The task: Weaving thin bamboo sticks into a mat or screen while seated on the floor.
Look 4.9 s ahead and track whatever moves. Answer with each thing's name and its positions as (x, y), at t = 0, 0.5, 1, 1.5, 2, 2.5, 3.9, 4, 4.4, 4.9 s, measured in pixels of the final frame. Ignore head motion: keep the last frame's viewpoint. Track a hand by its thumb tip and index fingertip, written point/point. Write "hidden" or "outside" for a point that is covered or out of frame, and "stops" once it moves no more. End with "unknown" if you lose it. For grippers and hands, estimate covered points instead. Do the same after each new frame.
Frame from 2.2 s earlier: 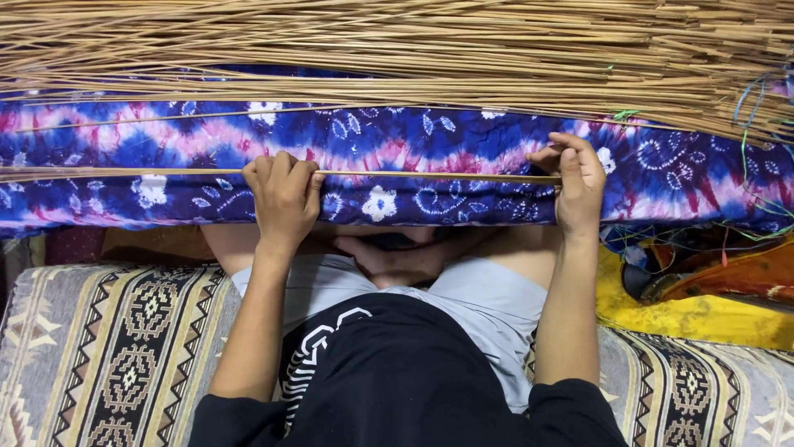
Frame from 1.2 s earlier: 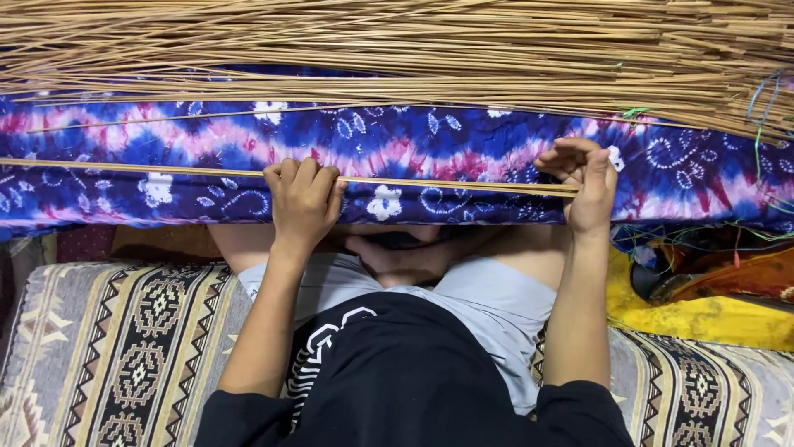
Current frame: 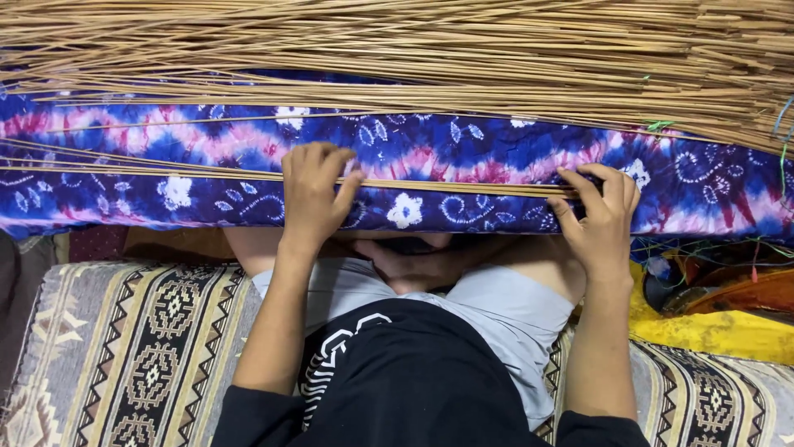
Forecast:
single thin bamboo stick: hidden (352, 132) (357, 177) (304, 221) (387, 215) (466, 233) (363, 223) (364, 225) (384, 214) (345, 184)
left hand: (362, 173)/(352, 158) (329, 136)/(321, 133) (330, 179)/(324, 186) (388, 219)/(383, 217) (372, 211)/(358, 220) (350, 221)/(331, 227) (361, 222)/(342, 212) (373, 225)/(353, 223) (381, 215)/(365, 213) (338, 184)/(326, 180)
right hand: (547, 197)/(560, 173) (474, 164)/(471, 136) (498, 160)/(496, 159) (485, 220)/(492, 219) (501, 223)/(505, 223) (500, 241)/(502, 244) (453, 232)/(460, 229) (464, 234)/(472, 231) (505, 228)/(514, 228) (498, 196)/(511, 192)

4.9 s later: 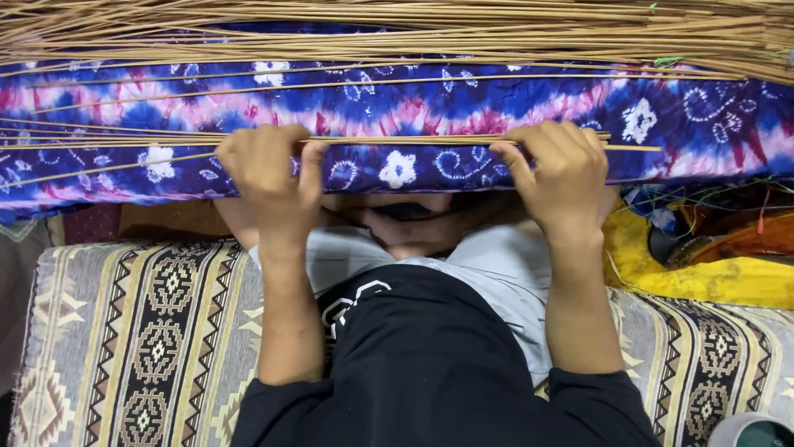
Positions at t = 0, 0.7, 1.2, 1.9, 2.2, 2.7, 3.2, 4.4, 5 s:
single thin bamboo stick: (329, 140) (298, 182) (392, 168) (408, 185) (412, 189) (403, 190) (349, 179) (418, 174) (390, 140)
left hand: (321, 140)/(309, 137) (364, 182)/(348, 180) (317, 180)/(300, 175) (322, 180)/(314, 175) (336, 183)/(334, 181) (327, 187)/(324, 185) (306, 176)/(304, 178) (368, 156)/(369, 168) (314, 169)/(327, 158)
right hand: (492, 146)/(507, 141) (442, 191)/(457, 191) (495, 172)/(503, 177) (472, 195)/(470, 192) (449, 196)/(447, 185) (431, 195)/(428, 191) (476, 182)/(478, 180) (490, 171)/(495, 173) (525, 154)/(530, 155)

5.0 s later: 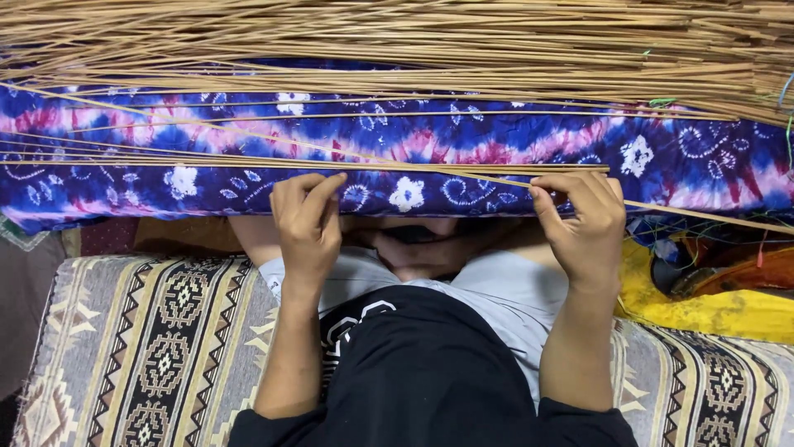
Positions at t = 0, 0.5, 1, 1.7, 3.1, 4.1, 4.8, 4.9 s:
single thin bamboo stick: (403, 165) (412, 180) (365, 182) (328, 186) (419, 207) (318, 192) (333, 185) (334, 184)
left hand: (332, 190)/(345, 180) (349, 177)/(347, 175) (356, 176)/(357, 174) (373, 183)/(361, 184) (406, 205)/(386, 211) (363, 192)/(343, 199) (330, 184)/(315, 195) (331, 182)/(317, 193)
right hand: (530, 182)/(534, 183) (540, 185)/(543, 183) (534, 187)/(541, 189) (520, 196)/(528, 195) (474, 208)/(482, 208) (507, 191)/(510, 188) (578, 200)/(581, 186) (583, 198)/(579, 188)

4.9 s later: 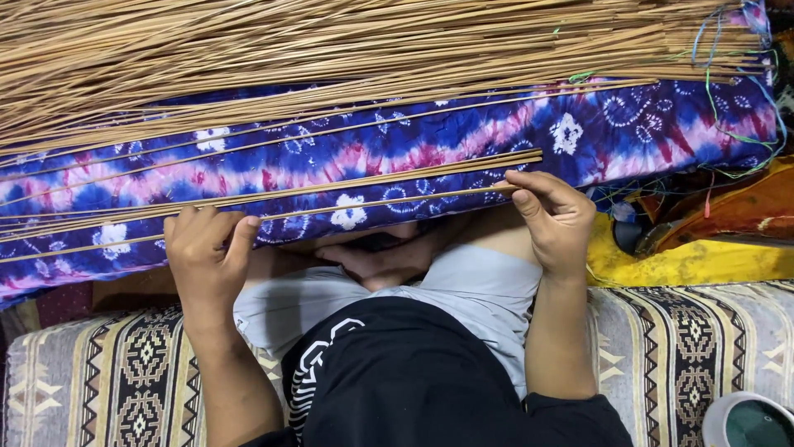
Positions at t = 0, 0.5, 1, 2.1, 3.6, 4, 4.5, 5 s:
single thin bamboo stick: (254, 220) (254, 220) (252, 225) (244, 235) (229, 233) (228, 231) stops
left hand: (258, 216)/(247, 229) (272, 214)/(256, 225) (288, 218)/(270, 225) (307, 218)/(290, 228) (340, 217)/(322, 220) (301, 210)/(281, 216) (271, 212)/(255, 219) (267, 212)/(250, 221)
right hand: (509, 188)/(504, 178) (466, 193)/(472, 179) (452, 191)/(452, 191) (468, 179)/(477, 186) (513, 164)/(490, 178) (566, 166)/(546, 170) (552, 177)/(550, 173) (484, 184)/(477, 173)

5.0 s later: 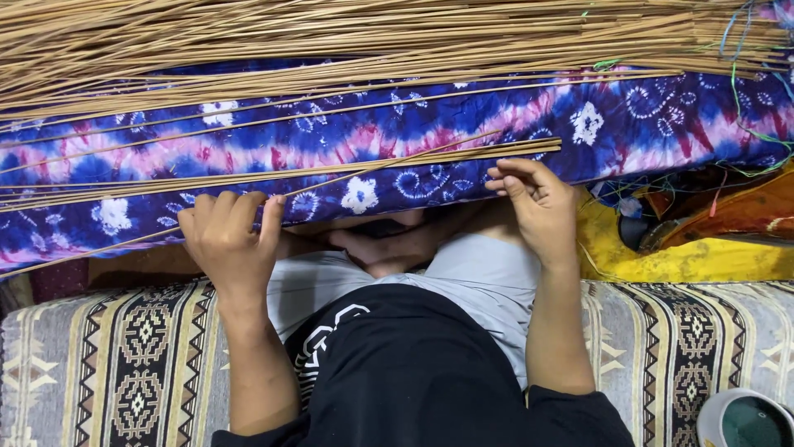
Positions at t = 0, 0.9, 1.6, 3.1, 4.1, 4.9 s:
single thin bamboo stick: (242, 209) (244, 203) (247, 205) (278, 202) (271, 182) hidden
left hand: (281, 194)/(263, 203) (290, 189)/(275, 196) (293, 188)/(277, 196) (292, 198)/(277, 205) (259, 185)/(245, 189) (268, 186)/(248, 174)
right hand: (506, 174)/(498, 162) (491, 182)/(516, 136) (501, 183)/(536, 134) (534, 184)/(551, 168) (538, 153)/(538, 145) (541, 151)/(545, 154)

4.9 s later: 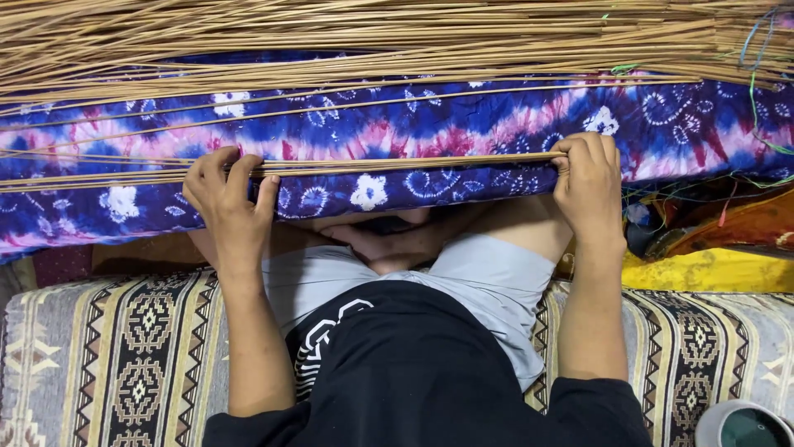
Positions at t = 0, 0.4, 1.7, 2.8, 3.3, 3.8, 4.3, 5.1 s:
small bundle of bamboo sticks: (283, 169) (285, 174) (303, 176) (285, 166) (280, 168) stops
left hand: (275, 178)/(256, 165) (274, 176)/(256, 177) (313, 169)/(302, 182) (308, 164)/(298, 166) stops
right hand: (552, 154)/(556, 157) (555, 142)/(556, 138) (637, 114)/(583, 93) (544, 121)/(544, 115) (535, 141)/(532, 136) (532, 146)/(529, 142) (534, 146)/(528, 144) (525, 150)/(527, 146)

